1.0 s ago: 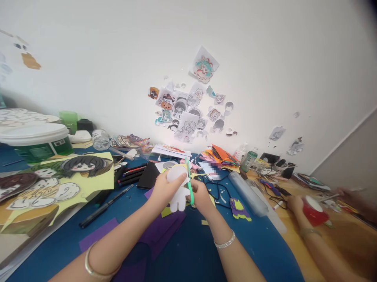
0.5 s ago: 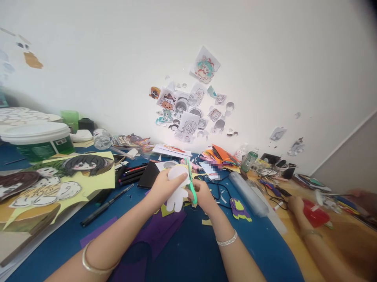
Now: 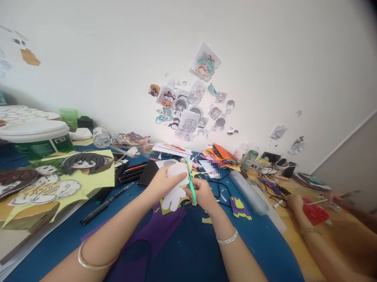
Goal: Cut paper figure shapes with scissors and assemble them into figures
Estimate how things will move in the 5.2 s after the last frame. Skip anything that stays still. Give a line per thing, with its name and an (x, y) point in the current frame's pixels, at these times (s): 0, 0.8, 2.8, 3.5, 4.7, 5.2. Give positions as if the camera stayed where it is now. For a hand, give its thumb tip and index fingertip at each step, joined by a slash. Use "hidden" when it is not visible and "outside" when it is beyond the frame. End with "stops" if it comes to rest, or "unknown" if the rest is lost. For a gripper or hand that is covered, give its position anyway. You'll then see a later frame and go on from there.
green scissors: (191, 185) (191, 186) (188, 187) (186, 190) (195, 178) (202, 173)
white paper figure template: (176, 185) (171, 187) (168, 187) (164, 192) (175, 176) hidden
left hand: (187, 174)/(184, 175) (186, 176)/(182, 180) (180, 180)/(173, 186) (176, 187)/(170, 192) (176, 165)/(184, 164) (184, 177)/(182, 167)
right hand: (180, 192)/(190, 193) (181, 195)/(190, 195) (180, 198)/(192, 197) (179, 202)/(193, 200) (184, 183)/(188, 177) (193, 176)/(194, 175)

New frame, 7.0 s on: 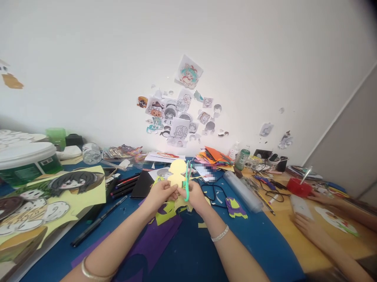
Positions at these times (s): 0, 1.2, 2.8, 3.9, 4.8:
green scissors: (187, 183) (186, 186) (199, 178) hidden (181, 199)
white paper figure template: hidden hidden (148, 160) (159, 176) (159, 176)
pale yellow paper figure: (177, 175) (163, 164) (180, 177) (190, 198) (177, 186)
left hand: (182, 185)/(177, 191) (168, 173)/(168, 178) (144, 163)/(140, 171) (185, 193)/(182, 201) (177, 183)/(171, 191)
right hand: (177, 189)/(179, 188) (178, 192)/(183, 178) (189, 182)/(191, 177) unknown

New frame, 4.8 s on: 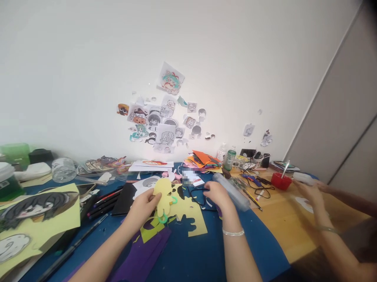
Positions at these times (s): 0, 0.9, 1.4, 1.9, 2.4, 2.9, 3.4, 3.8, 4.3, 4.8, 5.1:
pale yellow paper figure: (164, 196) (165, 197) (165, 198) (165, 198) (166, 199) (166, 199) (165, 198) (165, 199) (167, 199) (173, 204) (173, 206)
purple paper hair cutout: hidden (223, 208) (220, 208) (223, 208) (223, 207) (223, 207) (221, 206) (222, 207) (223, 197) (177, 186) (177, 184)
left hand: (163, 193)/(158, 202) (163, 195)/(157, 202) (164, 195)/(155, 203) (164, 196)/(155, 203) (164, 196)/(153, 203) (165, 196)/(154, 203) (165, 196)/(154, 203) (165, 196)/(154, 203) (168, 196)/(161, 203) (173, 201)/(168, 209) (170, 203)/(158, 209)
right hand: (205, 193)/(204, 189) (230, 209)/(227, 206) (227, 213)/(223, 207) (229, 202)/(226, 204) (222, 220)/(224, 226) (223, 211)/(224, 202) (225, 208)/(223, 201) (225, 204)/(223, 201) (225, 192)/(224, 189) (178, 180)/(179, 179) (183, 174)/(184, 173)

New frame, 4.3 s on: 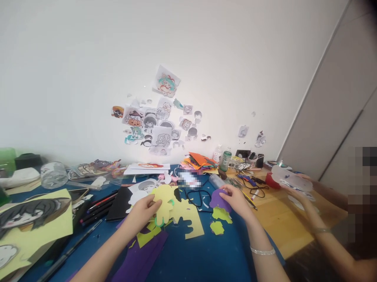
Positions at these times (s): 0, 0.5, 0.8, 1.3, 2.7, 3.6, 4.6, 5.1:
pale yellow paper figure: (164, 203) (170, 209) (170, 210) (165, 205) (163, 196) (163, 196) (163, 197) (163, 204)
purple paper hair cutout: (219, 199) (174, 190) (173, 188) (170, 189) (168, 185) (167, 184) (166, 184) (166, 187)
left hand: (165, 200)/(158, 208) (170, 205)/(165, 214) (167, 207)/(155, 214) (164, 202)/(152, 210) (169, 199)/(168, 208) (169, 199)/(168, 207) (169, 199)/(168, 210) (161, 194)/(162, 199)
right hand: (221, 194)/(220, 191) (175, 184)/(175, 183) (180, 177)/(181, 177) (179, 187)/(174, 188) (175, 183)/(174, 186) (175, 182)/(172, 187) (175, 183)/(170, 188) (173, 187)/(168, 187)

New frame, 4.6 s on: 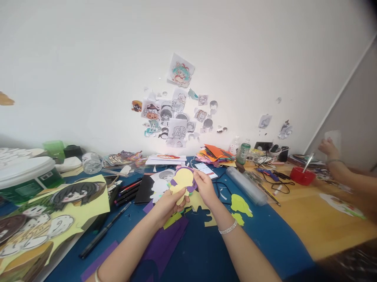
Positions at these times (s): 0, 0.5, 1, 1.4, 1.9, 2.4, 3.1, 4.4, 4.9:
pale yellow paper figure: (183, 185) (182, 191) (183, 197) (185, 196) (185, 195) (185, 193) (182, 191) (178, 187) (182, 193)
purple paper hair cutout: (185, 173) (184, 176) (186, 180) (185, 179) (185, 177) (185, 176) (183, 173) (175, 173) (180, 177)
left hand: (188, 187)/(187, 197) (181, 182)/(182, 186) (183, 186)/(183, 189) (183, 184)/(185, 185) (182, 183)/(185, 184) (182, 182)/(184, 182) (178, 180)/(182, 179) (169, 177)/(169, 175) (176, 180)/(176, 177)
right hand: (193, 173)/(188, 177) (191, 176)/(186, 176) (191, 178)/(191, 179) (188, 177)/(190, 178) (189, 175)/(193, 178) (188, 176)/(194, 177) (190, 176)/(190, 172) (182, 187)/(181, 178) (184, 182)/(183, 179)

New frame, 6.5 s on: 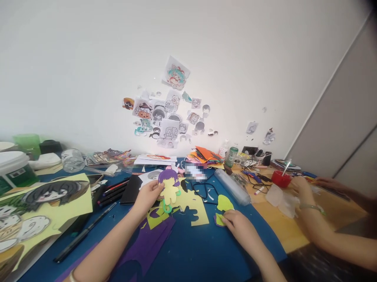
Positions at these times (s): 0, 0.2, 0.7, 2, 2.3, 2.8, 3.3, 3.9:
lime paper shirt cutout: (221, 219) (229, 212) (176, 195) stops
left hand: (169, 182)/(161, 191) (169, 183)/(165, 190) (170, 184)/(170, 186) (174, 187)/(172, 186) (171, 186)/(171, 183) stops
right hand: (223, 218)/(223, 225) (227, 208)/(224, 210) (182, 196)/(183, 198) (187, 195)/(190, 202) (218, 219)/(218, 213) (222, 217)/(217, 220) (221, 223)/(218, 219) (221, 222)/(218, 218)

